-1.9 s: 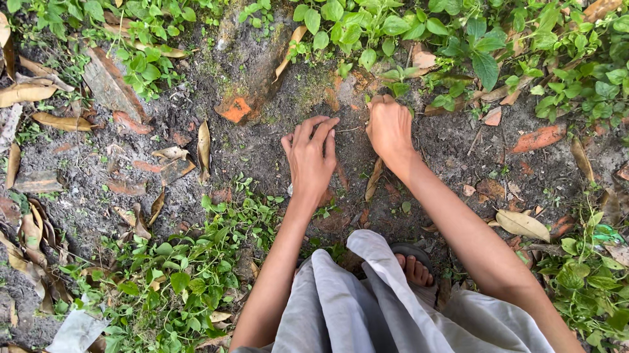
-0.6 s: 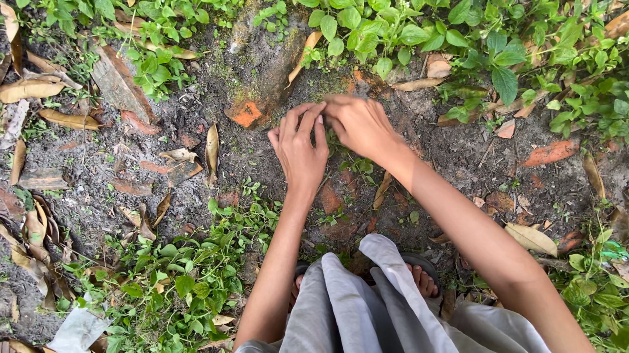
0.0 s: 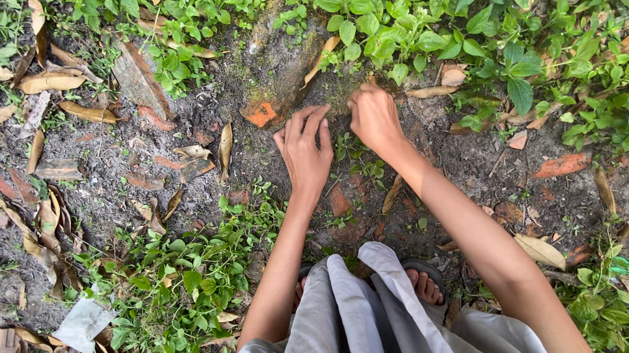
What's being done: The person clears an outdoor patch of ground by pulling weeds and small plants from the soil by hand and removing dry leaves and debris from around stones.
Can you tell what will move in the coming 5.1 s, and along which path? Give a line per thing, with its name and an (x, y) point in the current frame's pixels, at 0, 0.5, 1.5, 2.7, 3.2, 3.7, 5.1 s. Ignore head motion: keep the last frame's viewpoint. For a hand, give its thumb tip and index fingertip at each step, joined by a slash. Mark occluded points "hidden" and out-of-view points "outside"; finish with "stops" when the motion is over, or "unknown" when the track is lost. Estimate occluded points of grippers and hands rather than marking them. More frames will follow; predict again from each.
curved orange-brown dry leaf: (321, 59) (324, 48) (328, 36) stops
small green weed sprigs: (334, 61) (334, 61) (334, 61) (336, 154) (239, 210) hidden hidden
left hand: (323, 122)/(324, 106) (313, 121)/(314, 104) (320, 121)/(321, 104) (313, 149)/(323, 139) (327, 146)/(341, 128) (409, 158)/(421, 148) (436, 152)/(447, 142)
right hand: (360, 107)/(357, 104) (343, 105)/(322, 71) (346, 71)/(336, 47) (337, 179)/(349, 151) (319, 182)/(319, 181) (456, 125)/(463, 117) (454, 154)/(451, 153)

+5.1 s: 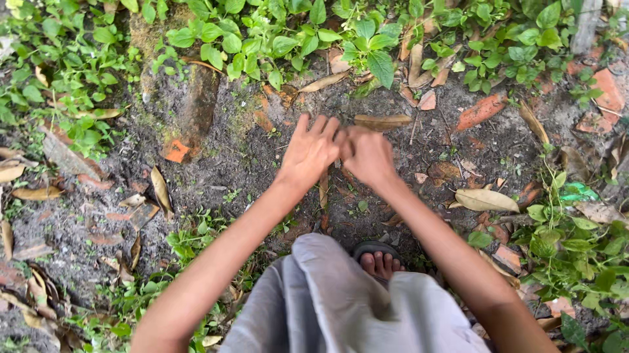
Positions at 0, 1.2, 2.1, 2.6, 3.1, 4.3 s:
broad-leaved weed sprig: (366, 86) (396, 96) (360, 146) (196, 183) stops
leafy green weed clump: hidden hidden hidden (235, 66) (291, 67) (297, 60)
left hand: (328, 146)/(335, 135) (292, 152)/(304, 139) (310, 131)/(314, 125) (187, 111)/(183, 96) (244, 127)/(246, 118) (249, 132)/(251, 120)
right hand: (358, 141)/(356, 141) (352, 98)/(357, 103) (372, 129)/(377, 128) (256, 129)/(241, 113) (310, 105)/(304, 101) (315, 96)/(310, 93)

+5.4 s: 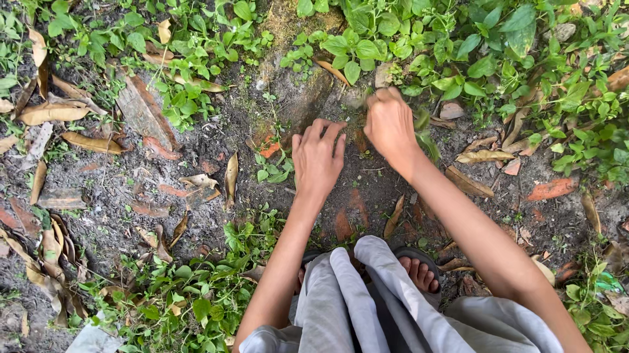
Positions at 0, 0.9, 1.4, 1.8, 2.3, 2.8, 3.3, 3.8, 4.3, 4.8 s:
leafy green weed clump: (425, 135) (420, 113) (367, 127) (390, 140) (419, 156) (423, 120) (376, 148) (262, 172) (225, 193) (225, 193)
left hand: (340, 138)/(341, 124) (334, 136)/(335, 124) (336, 134)/(337, 123) (332, 136)/(333, 126) (327, 131)/(327, 120) (325, 132)/(326, 121) (324, 128)/(325, 116) (235, 158)/(228, 145) (282, 147)/(277, 131) (317, 146)/(316, 130)
right hand: (379, 113)/(375, 106) (376, 89)/(370, 77) (376, 113)/(372, 102) (373, 86)/(368, 77) (376, 152)/(373, 145) (359, 101)/(368, 90) (334, 165)/(325, 152) (221, 216)/(207, 204) (295, 141)/(306, 99) (314, 154)/(315, 135)

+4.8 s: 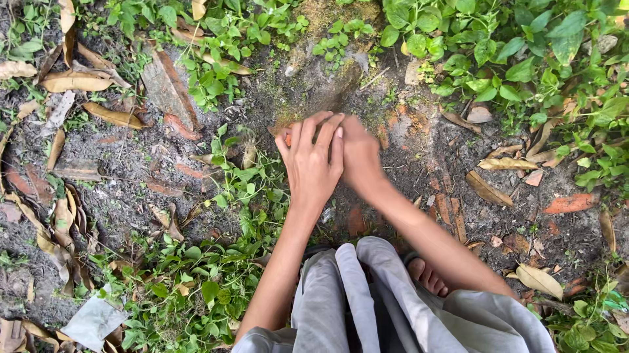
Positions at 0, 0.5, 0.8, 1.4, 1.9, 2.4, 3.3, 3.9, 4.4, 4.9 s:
left hand: (339, 135)/(340, 118) (361, 127)/(364, 114) (354, 119)/(367, 93) (379, 119)/(384, 113) (390, 122)/(394, 116) (387, 122)/(390, 115) (387, 122)/(390, 116) (387, 125)/(390, 119) (361, 117)/(363, 110) (384, 130)/(385, 125)
right hand: (331, 144)/(335, 125) (401, 91)/(407, 92) (429, 87)/(422, 86) (439, 91)/(436, 88) (438, 96)/(431, 69) (417, 127)/(401, 124) (434, 115)/(420, 103) (438, 89)/(433, 86) (419, 107)/(412, 107) (430, 113)/(427, 112)

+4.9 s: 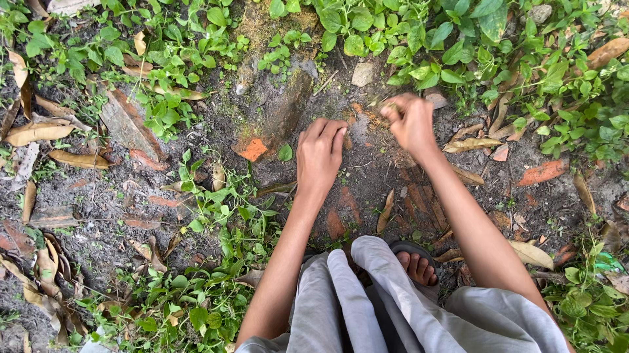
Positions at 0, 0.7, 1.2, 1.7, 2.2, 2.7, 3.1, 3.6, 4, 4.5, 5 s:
bunch of small round-leaved seedlings: (281, 52) (281, 52) (281, 52) (281, 52) (281, 52) (274, 65) (323, 57) (303, 51) (329, 54) (325, 45) (308, 46)
left hand: (342, 131)/(342, 126) (288, 136)/(284, 131) (303, 140)/(300, 126) (299, 141)/(299, 126) (294, 138)/(294, 127) (290, 138)/(289, 127) (289, 139)/(289, 129) (290, 141)/(289, 129) (292, 140)/(293, 129) (282, 102)/(279, 86) (284, 76)/(288, 62)
right hand: (389, 107)/(387, 106) (303, 144)/(302, 139) (334, 82)/(333, 79) (322, 71)/(326, 55) (311, 81)/(309, 79) (282, 78)/(281, 66) (335, 66)/(331, 64) (317, 59)/(309, 50) (332, 59)/(325, 49) (330, 54)/(319, 39) (319, 56)/(306, 35)

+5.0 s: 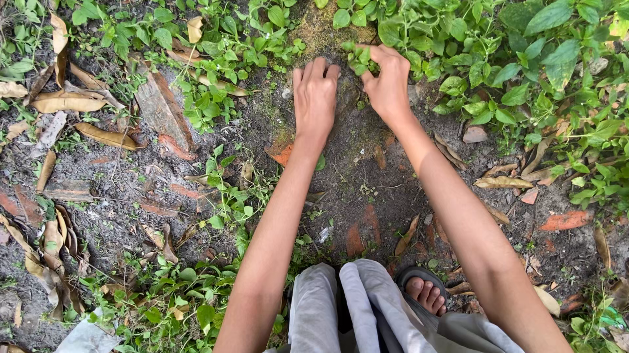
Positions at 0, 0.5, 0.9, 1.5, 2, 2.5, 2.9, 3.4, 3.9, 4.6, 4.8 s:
bunch of small round-leaved seedlings: (359, 59) (382, 59) (341, 88) (365, 86) (291, 144) hidden hidden hidden hidden hidden hidden
bushy green weed: hidden hidden hidden (202, 112) (202, 112) (202, 112) (245, 83) (228, 91) (220, 109) (235, 197) hidden
left hand: (325, 83)/(332, 70) (331, 126)/(331, 118) (315, 131)/(315, 123) (315, 101)/(323, 85) (295, 180)/(287, 179) (221, 196)/(219, 191) (232, 173)/(227, 168) (212, 163)/(203, 151) (209, 155)/(205, 139) (208, 208)/(200, 185) (207, 194)/(200, 175)
right hand: (365, 69)/(357, 47) (377, 67)/(371, 61) (334, 98)/(342, 91) (353, 88)/(362, 82) (277, 149)/(278, 145) (252, 162)/(211, 153) (264, 116)/(262, 113) (273, 137)/(259, 130) (258, 134)/(264, 133) (239, 176)/(247, 143) (229, 240)/(221, 225)

